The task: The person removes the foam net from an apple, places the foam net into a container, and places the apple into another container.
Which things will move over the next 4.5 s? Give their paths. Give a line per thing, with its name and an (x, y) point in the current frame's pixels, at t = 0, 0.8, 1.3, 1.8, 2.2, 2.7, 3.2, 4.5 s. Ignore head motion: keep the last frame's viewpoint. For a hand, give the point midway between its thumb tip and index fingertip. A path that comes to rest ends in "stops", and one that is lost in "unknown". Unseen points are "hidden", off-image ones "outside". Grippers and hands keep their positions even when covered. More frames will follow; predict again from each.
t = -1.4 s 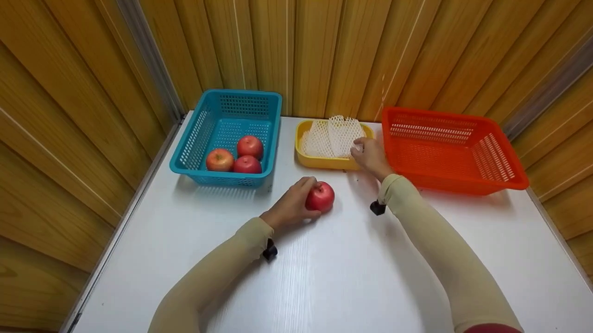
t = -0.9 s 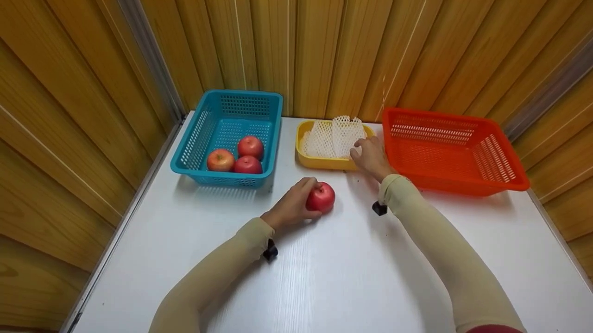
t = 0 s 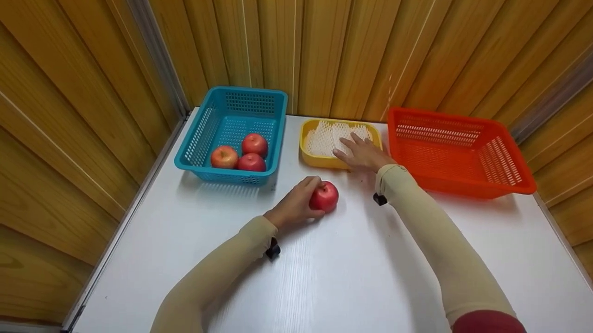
red apple: (324, 196) (324, 196) (324, 195) (315, 179) (293, 156) (268, 143) (243, 130) (233, 118)
left hand: (330, 203) (331, 203) (332, 200) (324, 183) (303, 163) (277, 147) (254, 134) (241, 122)

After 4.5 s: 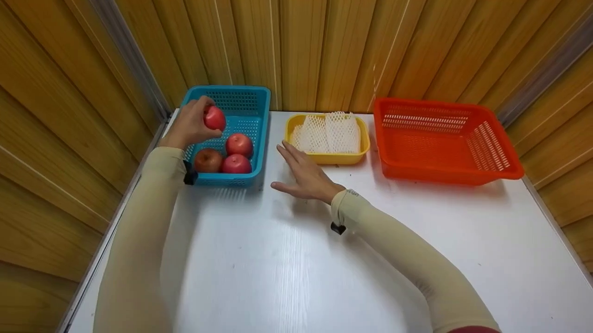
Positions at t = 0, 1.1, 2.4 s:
red apple: (213, 118) (215, 125) (215, 145)
left hand: (222, 123) (224, 127) (225, 143)
right hand: (278, 168) (263, 183) unknown

